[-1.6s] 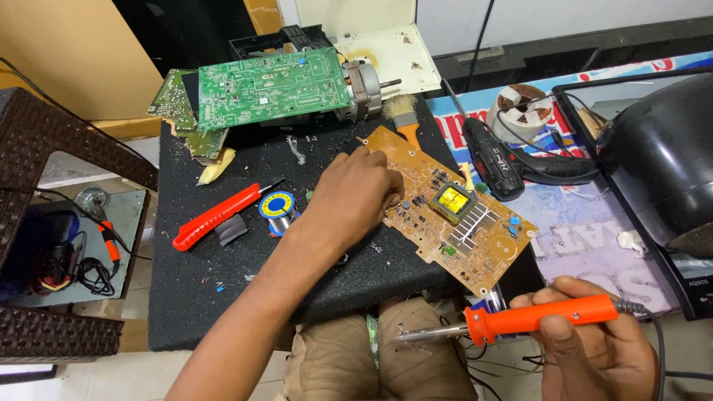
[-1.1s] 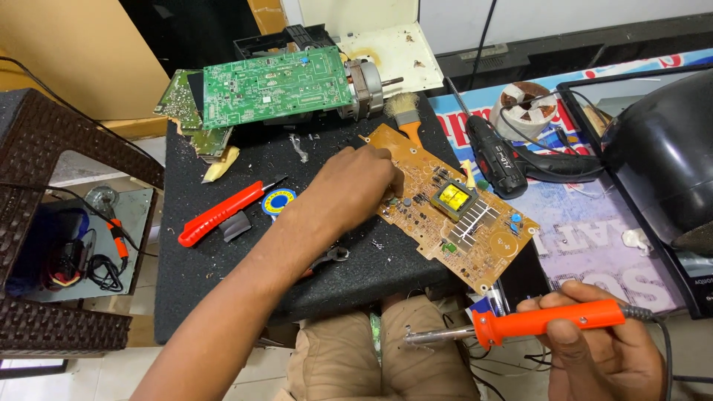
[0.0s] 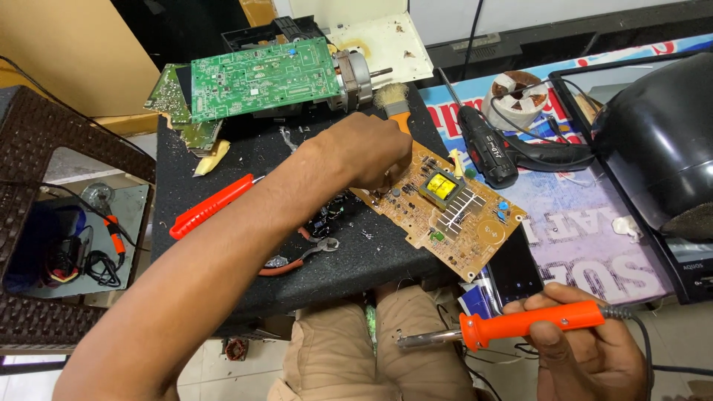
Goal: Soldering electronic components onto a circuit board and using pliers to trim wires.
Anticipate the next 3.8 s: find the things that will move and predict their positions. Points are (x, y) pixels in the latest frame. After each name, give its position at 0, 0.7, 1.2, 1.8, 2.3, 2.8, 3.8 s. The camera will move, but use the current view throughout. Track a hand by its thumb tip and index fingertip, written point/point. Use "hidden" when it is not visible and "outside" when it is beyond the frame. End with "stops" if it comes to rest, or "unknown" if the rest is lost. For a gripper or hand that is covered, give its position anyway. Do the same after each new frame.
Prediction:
orange soldering iron: (513, 325) (498, 330) (500, 332) (507, 329) (516, 297) (504, 260) (475, 255)
left hand: (375, 183)/(384, 185) (372, 189)/(382, 188) (373, 193)/(382, 190) (372, 166)/(377, 172) (387, 215)/(394, 210) (385, 223)/(395, 216) (385, 228)/(386, 218)
right hand: (537, 323)/(552, 290) (522, 326)/(537, 295) (524, 330)/(539, 298) (534, 327)/(550, 295) (544, 298)/(575, 270) (527, 262)/(577, 249) (491, 260)/(535, 253)

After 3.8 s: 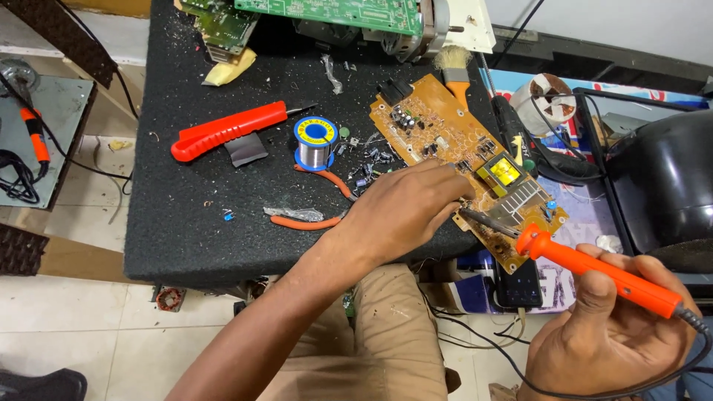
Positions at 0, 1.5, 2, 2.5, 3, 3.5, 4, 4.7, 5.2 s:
right hand: (599, 267)/(643, 269) (589, 267)/(633, 273) (588, 268)/(630, 272) (596, 269)/(633, 271) (597, 276)/(634, 275) (596, 264)/(632, 267) (603, 254)/(640, 255) (601, 257)/(642, 262) (601, 255)/(641, 261)

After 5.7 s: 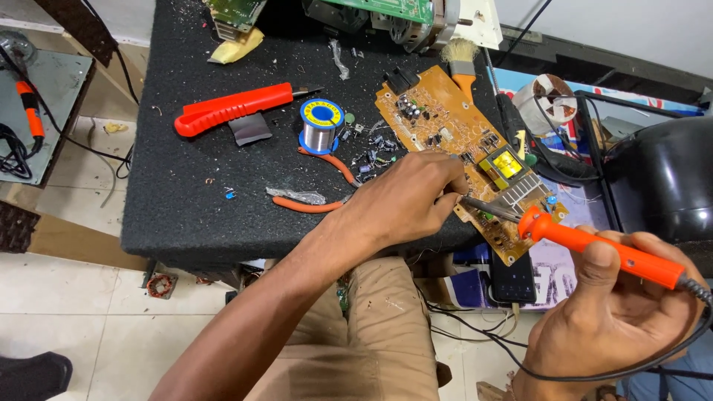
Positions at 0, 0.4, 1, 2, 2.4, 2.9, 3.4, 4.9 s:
right hand: (605, 238)/(643, 245) (603, 230)/(643, 235) (597, 210)/(650, 230) (611, 234)/(648, 239) (612, 239)/(646, 241) (613, 246)/(652, 249) (610, 241)/(648, 245) (610, 242)/(646, 249)

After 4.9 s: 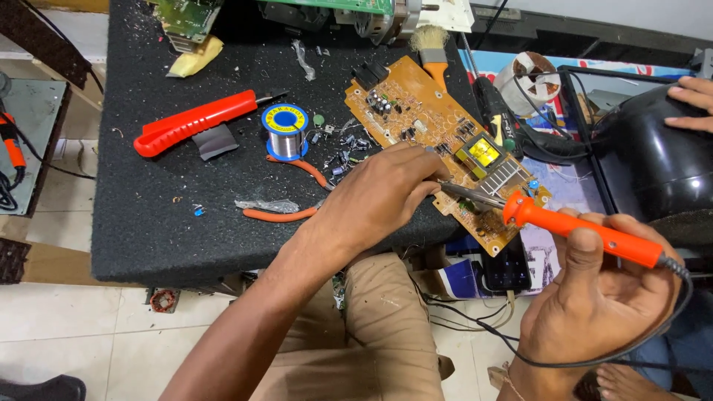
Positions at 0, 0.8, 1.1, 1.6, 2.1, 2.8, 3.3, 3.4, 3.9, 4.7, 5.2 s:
orange soldering iron: (548, 221) (545, 227) (546, 229) (554, 241) (544, 241) (556, 267) (526, 295) (521, 297) (531, 332) (563, 294) (547, 277)
left hand: (433, 182)/(437, 181) (436, 186)/(442, 185) (434, 187)/(442, 184) (440, 188)/(444, 184) (445, 189)/(444, 187) (456, 170)/(456, 166) (323, 192)/(331, 178) (330, 199)/(333, 189) (370, 144)/(372, 112) (407, 204)/(405, 203) (401, 201)/(395, 211)
right hand: (584, 227)/(624, 230) (581, 236)/(622, 241) (576, 238)/(619, 243) (585, 255)/(628, 257) (569, 252)/(608, 257) (584, 280)/(625, 284) (547, 314)/(588, 312) (541, 317)/(581, 312) (540, 354)/(588, 347) (581, 314)/(626, 333) (569, 306)/(603, 313)

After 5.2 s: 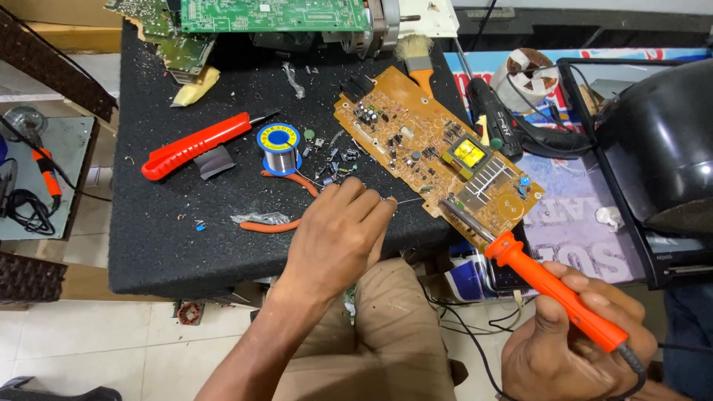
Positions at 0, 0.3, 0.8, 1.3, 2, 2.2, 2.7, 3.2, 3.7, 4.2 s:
orange soldering iron: (531, 272) (528, 265) (524, 264) (526, 260) (517, 253) (515, 253) (516, 253) (514, 255) (517, 250) (517, 248)
left hand: (386, 205)/(380, 215) (372, 197)/(380, 209) (394, 203)/(385, 206) (395, 199)/(378, 210) (389, 202)/(377, 212) stops
right hand: (553, 299)/(591, 305) (555, 293)/(591, 297) (549, 294)/(589, 293) (551, 287)/(589, 293) (537, 280)/(572, 281) (536, 279)/(571, 280) (537, 276)/(569, 281) (532, 279)/(570, 282) (537, 273)/(574, 276) (539, 272)/(573, 275)

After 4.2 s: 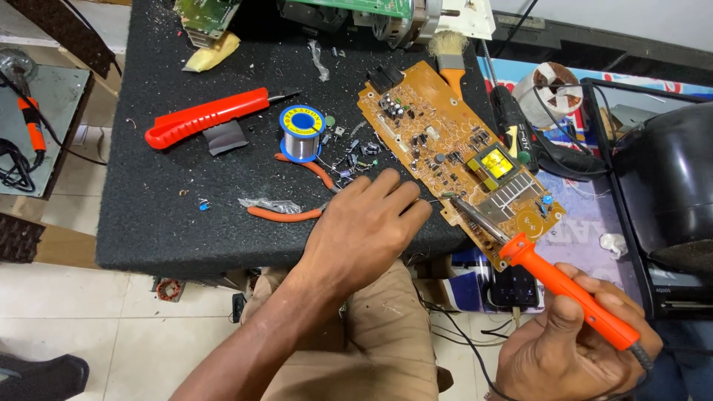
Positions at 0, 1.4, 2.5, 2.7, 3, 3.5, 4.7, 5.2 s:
left hand: (407, 207)/(407, 221) (417, 205)/(409, 223) (425, 206)/(417, 219) (429, 204)/(419, 219) (427, 206)/(422, 215) (429, 206)/(423, 217) (431, 204)/(433, 211) (431, 202)/(432, 208)
right hand: (569, 301)/(600, 307) (577, 299)/(609, 302) (576, 293)/(607, 300) (576, 292)/(609, 299) (577, 292)/(607, 299) (577, 292)/(608, 296) stops

